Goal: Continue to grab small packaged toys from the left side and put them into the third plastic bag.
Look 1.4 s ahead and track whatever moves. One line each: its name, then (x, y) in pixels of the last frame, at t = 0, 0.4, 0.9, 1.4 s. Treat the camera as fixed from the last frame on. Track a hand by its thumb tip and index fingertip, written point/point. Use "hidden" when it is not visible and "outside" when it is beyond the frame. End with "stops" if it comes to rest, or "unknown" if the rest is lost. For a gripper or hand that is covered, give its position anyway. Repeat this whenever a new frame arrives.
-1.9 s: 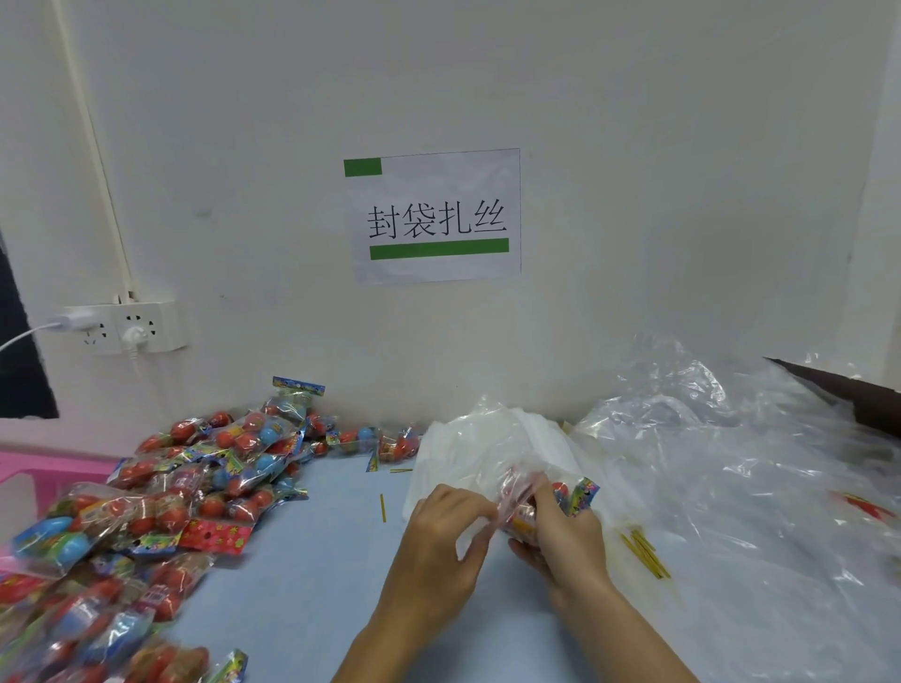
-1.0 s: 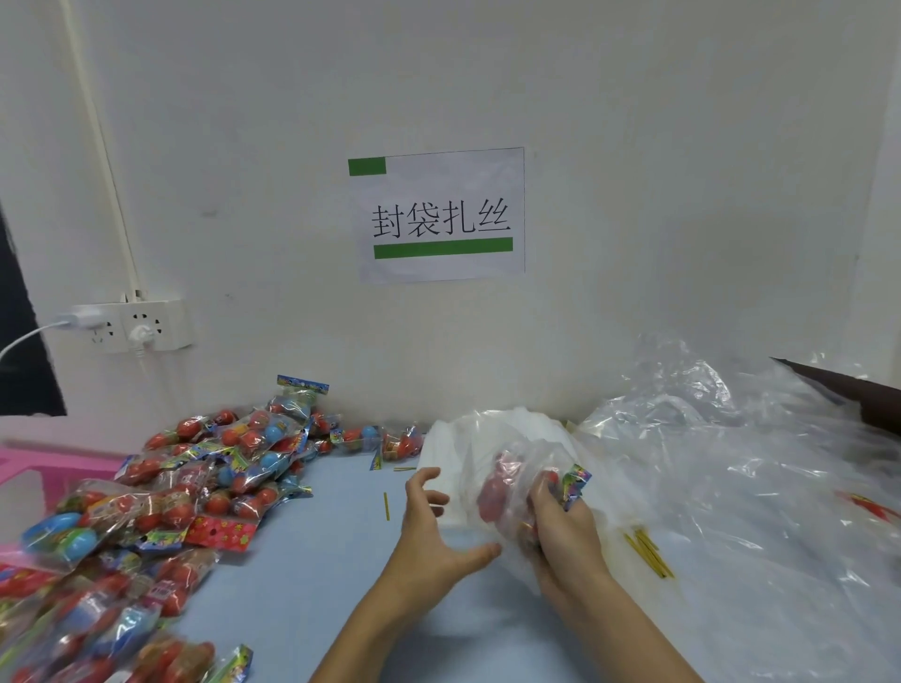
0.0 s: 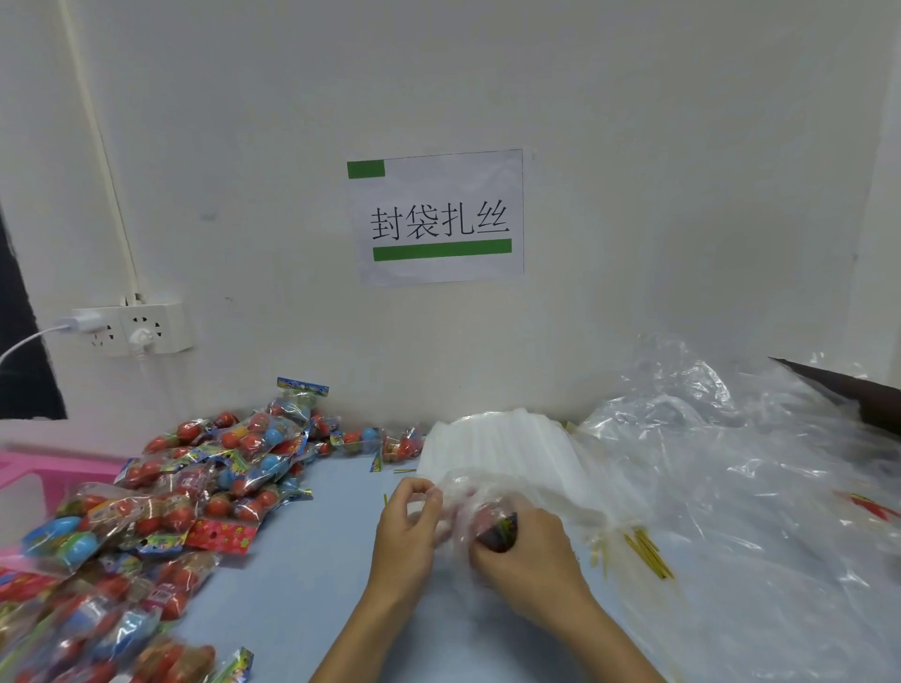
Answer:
clear plastic bag: (481, 518) (502, 510) (517, 522) (517, 523)
bunch of toy packets with blue headers: (489, 524) (500, 500) (507, 518) (501, 523)
left hand: (436, 491)/(440, 496) (462, 492)/(441, 454) (495, 500)/(511, 498) (485, 503)/(501, 497)
right hand: (465, 538)/(476, 523) (480, 506)/(493, 496) (487, 508)/(483, 501) (488, 526)/(478, 533)

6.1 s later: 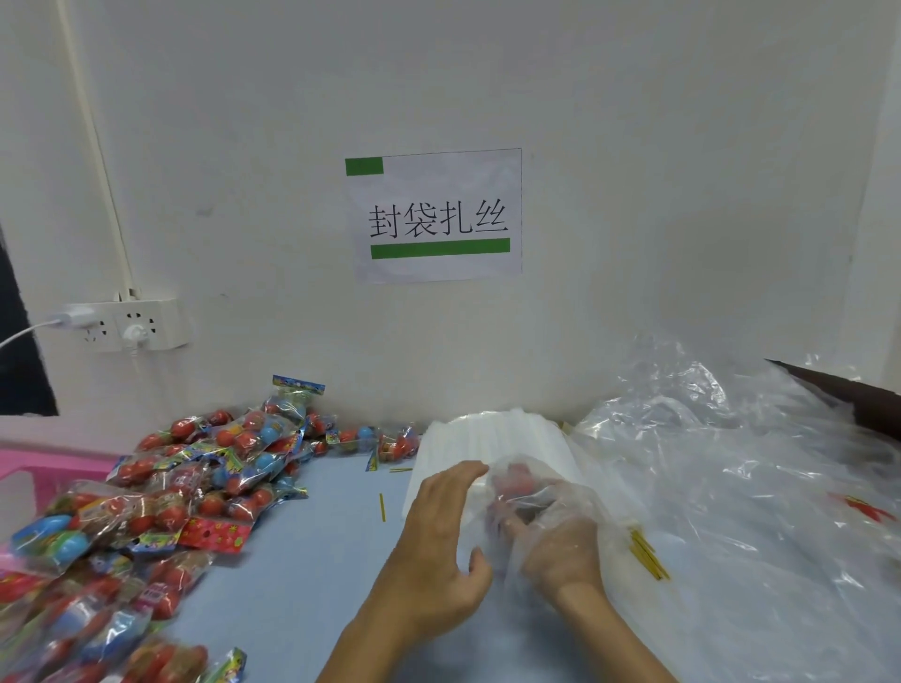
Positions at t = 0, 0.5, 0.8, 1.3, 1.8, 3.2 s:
clear plastic bag: hidden (513, 527) (465, 504) (472, 499) (448, 495) (467, 519)
bunch of toy packets with blue headers: hidden (485, 520) (461, 511) (465, 502) (447, 512) (467, 529)
left hand: (487, 550)/(492, 468) (497, 564)/(490, 479) (475, 539)/(445, 488) (480, 531)/(443, 485) (391, 462)/(392, 494) (489, 563)/(454, 464)

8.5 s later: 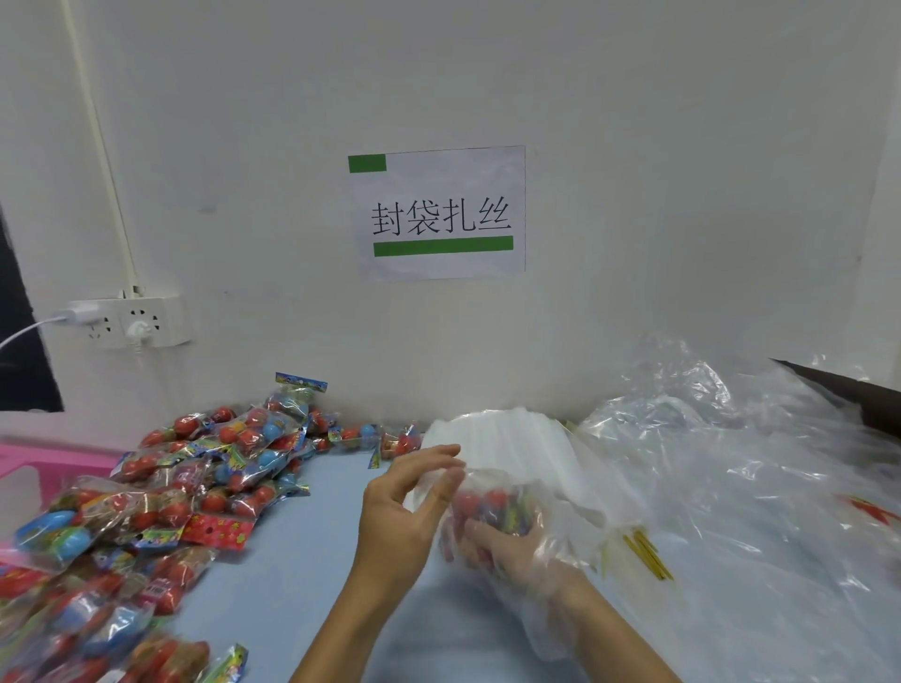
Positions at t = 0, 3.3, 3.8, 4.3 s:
clear plastic bag: (510, 542) (532, 531) (503, 514) (482, 499)
left hand: (460, 462)/(468, 466) (471, 473)/(485, 471) (439, 465)/(444, 465) (399, 465)/(404, 460)

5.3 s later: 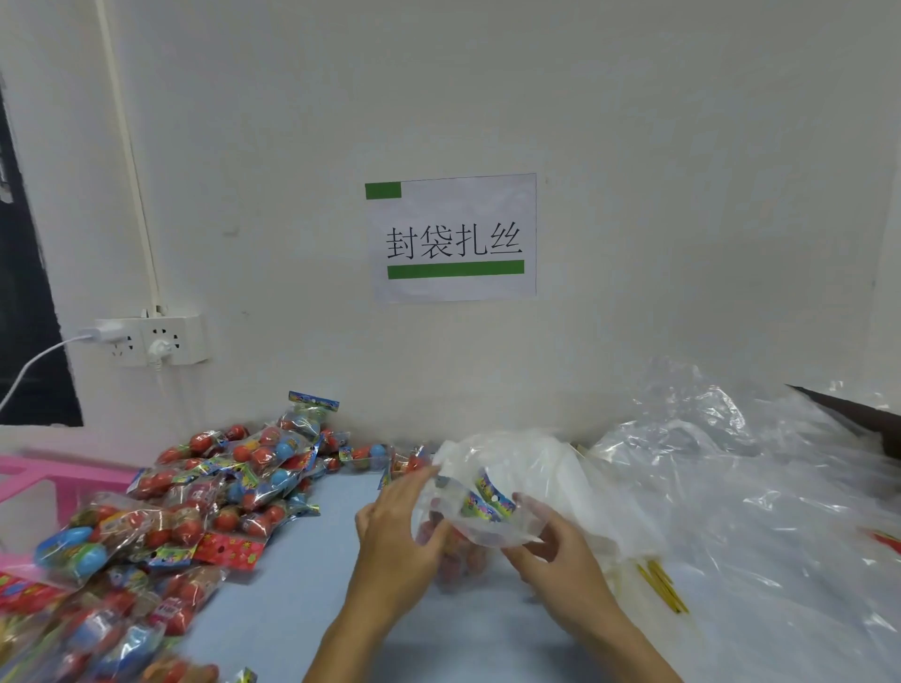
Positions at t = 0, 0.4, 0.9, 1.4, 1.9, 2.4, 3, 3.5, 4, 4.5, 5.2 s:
clear plastic bag: (476, 518) (471, 531) (504, 529) (530, 543) (548, 551) stops
bunch of toy packets with blue headers: (469, 532) (466, 563) (499, 560) (527, 567) (538, 570) stops
toy packet with red header: (239, 534) (239, 534) (239, 534) (239, 534) (239, 534) (214, 544) (221, 542) (366, 480) (404, 535) (453, 528) (460, 527)
toy packet with blue-green header: hidden hidden hidden hidden hidden (265, 493) (265, 493) (265, 493) (265, 493) (265, 493) (287, 514)
left hand: (449, 515)/(448, 466) (431, 502)/(441, 486) (468, 509)/(444, 486) (479, 535)/(472, 526) (401, 496)/(414, 503) (302, 530)/(284, 525) (271, 543)/(275, 516) (377, 478)/(376, 467) (434, 502)/(415, 498) (344, 505)/(337, 494) (317, 489)/(312, 485)
right hand: (497, 546)/(507, 500) (507, 520)/(510, 522) (560, 506)/(555, 503) (606, 517)/(612, 446) (488, 554)/(441, 533) (452, 603)/(412, 597) (443, 608)/(414, 603) (439, 589)/(417, 544) (400, 608)/(437, 499) (481, 537)/(473, 509) (483, 522)/(479, 519)

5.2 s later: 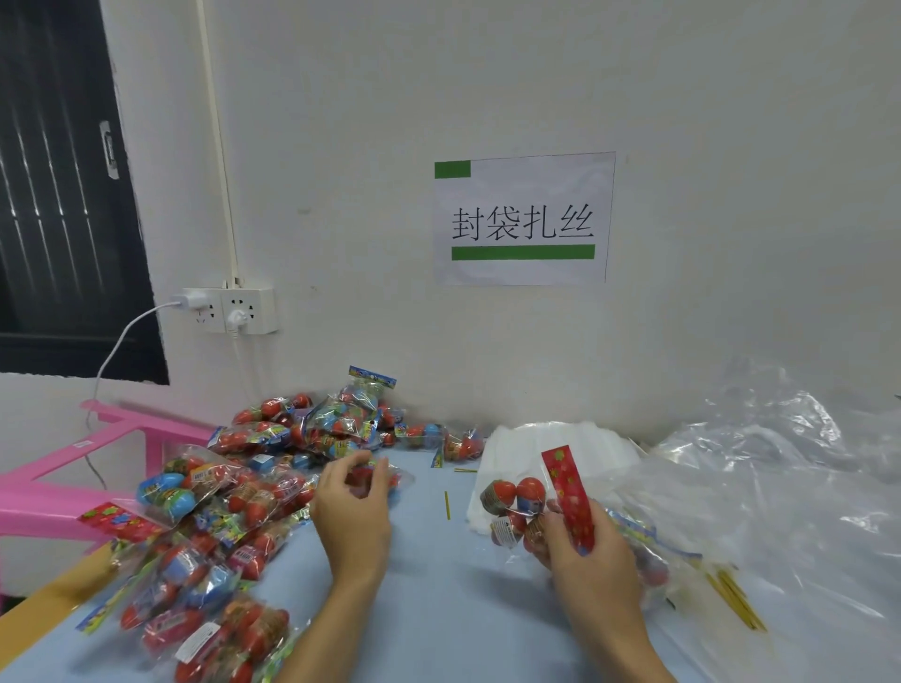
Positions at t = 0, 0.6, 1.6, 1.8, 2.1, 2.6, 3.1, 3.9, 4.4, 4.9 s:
toy packet with blue-green header: (366, 479) (517, 514) (511, 532) (509, 526) (506, 533) (511, 538) stops
left hand: (381, 460)/(376, 456) (512, 509)/(527, 493) (479, 481)/(463, 446) (485, 477)/(463, 464) (480, 474)/(482, 478) (495, 477)/(485, 450) (493, 475)/(502, 491) (490, 479)/(491, 469) (501, 476)/(498, 484) (471, 475)/(503, 503)
right hand: (544, 509)/(542, 506) (524, 532)/(541, 539) (558, 527)/(547, 510) (555, 518)/(546, 502) (532, 525)/(520, 496) (518, 511)/(528, 496) (520, 510)/(536, 503) (505, 515)/(506, 517) (497, 516)/(491, 526) (500, 520)/(501, 526)

